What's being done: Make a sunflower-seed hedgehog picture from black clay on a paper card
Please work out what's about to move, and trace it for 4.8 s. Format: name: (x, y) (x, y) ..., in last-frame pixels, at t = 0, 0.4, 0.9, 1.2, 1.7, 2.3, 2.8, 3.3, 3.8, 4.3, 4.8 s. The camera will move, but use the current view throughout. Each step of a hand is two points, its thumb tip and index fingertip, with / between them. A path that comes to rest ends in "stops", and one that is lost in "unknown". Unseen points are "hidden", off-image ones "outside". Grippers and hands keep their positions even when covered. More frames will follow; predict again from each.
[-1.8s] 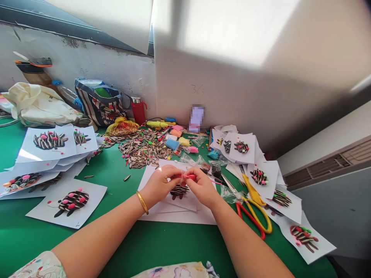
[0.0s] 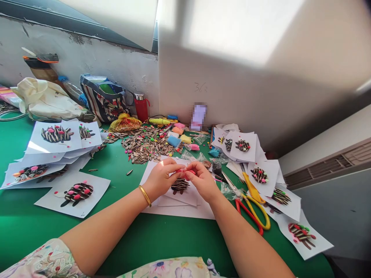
red clay in clear plastic wrapper: (186, 171) (197, 164) (192, 166) (188, 167) (190, 166) hidden hidden (185, 165) stops
small piece of red clay: hidden (176, 161) (176, 160) (178, 163) (176, 159) (173, 160) (181, 168) (184, 174) (182, 174) (184, 175) (187, 171)
left hand: (182, 171)/(186, 168) (177, 162)/(178, 159) (178, 162)/(177, 158) (182, 168)/(179, 162) (178, 162)/(175, 158) (176, 159)/(174, 161) (181, 165)/(180, 167) (186, 173)/(183, 175) (183, 169)/(182, 171) (185, 170)/(183, 178) (183, 168)/(185, 169)
right hand: (186, 172)/(188, 171) (199, 160)/(197, 158) (194, 164)/(190, 160) (189, 170)/(185, 163) (192, 166)/(189, 160) (189, 172)/(182, 163) (185, 176)/(180, 164) (181, 178)/(183, 176) (185, 176)/(179, 166) (185, 176)/(180, 165) (187, 174)/(184, 161)

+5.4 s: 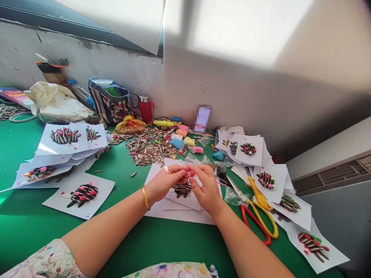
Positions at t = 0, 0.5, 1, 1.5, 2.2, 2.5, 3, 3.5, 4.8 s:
left hand: (188, 172)/(190, 172) (186, 168)/(187, 175) (188, 171)/(187, 180) (190, 176)/(187, 182) (192, 178)/(188, 179) (190, 174)/(190, 170) (188, 174)/(185, 178) (188, 174)/(186, 174) (185, 168)/(183, 170)
right hand: (192, 179)/(188, 165) (191, 179)/(188, 166) (186, 180)/(185, 170) (188, 179)/(185, 177) (190, 179)/(186, 177) (193, 177)/(188, 173) (189, 179)/(188, 178) (189, 179)/(189, 179) (190, 177)/(192, 176)

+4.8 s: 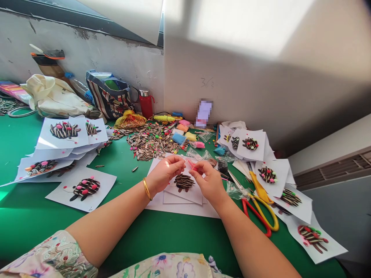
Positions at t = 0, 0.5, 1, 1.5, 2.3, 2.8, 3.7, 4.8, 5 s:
small piece of red clay: (190, 171) (189, 168) (190, 170) (189, 172) (191, 171) (186, 173) (184, 175) stops
left hand: (186, 162)/(184, 164) (185, 160)/(187, 160) (184, 160)/(186, 161) (182, 158)/(185, 160) (183, 159)/(182, 160) (181, 157)/(181, 156) (182, 156)/(180, 159) (185, 163)/(182, 165) (185, 163)/(181, 166)
right hand: (192, 171)/(193, 170) (192, 172)/(189, 166) (193, 170)/(189, 167) (190, 172)/(191, 172) (192, 171)/(191, 172) (189, 175)/(185, 174) (186, 176)/(183, 176) stops

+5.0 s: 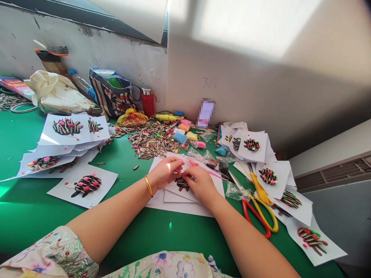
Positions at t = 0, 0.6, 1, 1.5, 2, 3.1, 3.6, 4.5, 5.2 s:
left hand: (187, 162)/(183, 165) (186, 163)/(184, 160) (190, 168)/(190, 162) (188, 164)/(186, 166) (187, 164)/(186, 166) (181, 185)/(177, 180) (181, 185)/(176, 180) (181, 164)/(182, 164) (184, 165)/(184, 164)
right hand: (185, 176)/(181, 177) (192, 170)/(188, 169) (188, 173)/(185, 169) (190, 178)/(187, 178) (185, 181)/(184, 180) (188, 185)/(186, 185) (185, 186)/(184, 185) (194, 171)/(193, 168) (195, 172)/(192, 168)

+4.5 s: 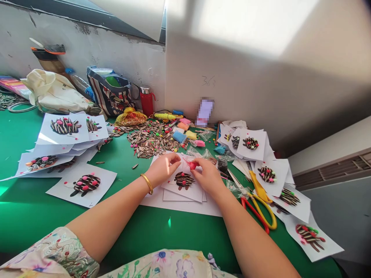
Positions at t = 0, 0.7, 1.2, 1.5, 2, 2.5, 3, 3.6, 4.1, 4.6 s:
right hand: (193, 170)/(192, 166) (194, 170)/(191, 167) (193, 169)/(191, 165) (193, 168)/(189, 161) (207, 161)/(209, 154) (209, 159)/(208, 154) (207, 160)/(205, 160) (221, 155)/(216, 153) (221, 156)/(221, 153) (211, 149)/(217, 147)

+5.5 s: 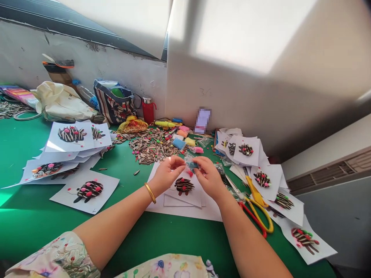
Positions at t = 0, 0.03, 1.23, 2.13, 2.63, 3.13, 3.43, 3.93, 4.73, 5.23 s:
blue clay in clear plastic wrapper: (190, 164) (191, 165) (190, 169) (193, 172) (194, 170) (196, 168) (197, 167) (198, 166) (206, 161) (206, 159)
left hand: (185, 167)/(184, 164) (186, 167)/(185, 164) (186, 173)/(188, 170) (186, 172)/(188, 174) (187, 173)/(188, 173) (187, 171)/(188, 169) (185, 167)/(184, 166) (187, 167)/(185, 162) (188, 165)/(185, 168) (189, 169)/(187, 168)
right hand: (197, 170)/(191, 161) (195, 171)/(190, 162) (193, 175)/(188, 170) (194, 173)/(190, 169) (195, 173)/(191, 169) (197, 172)/(193, 168) (200, 170)/(196, 165) (200, 170)/(197, 165) (210, 166)/(209, 157) (196, 172)/(192, 165)

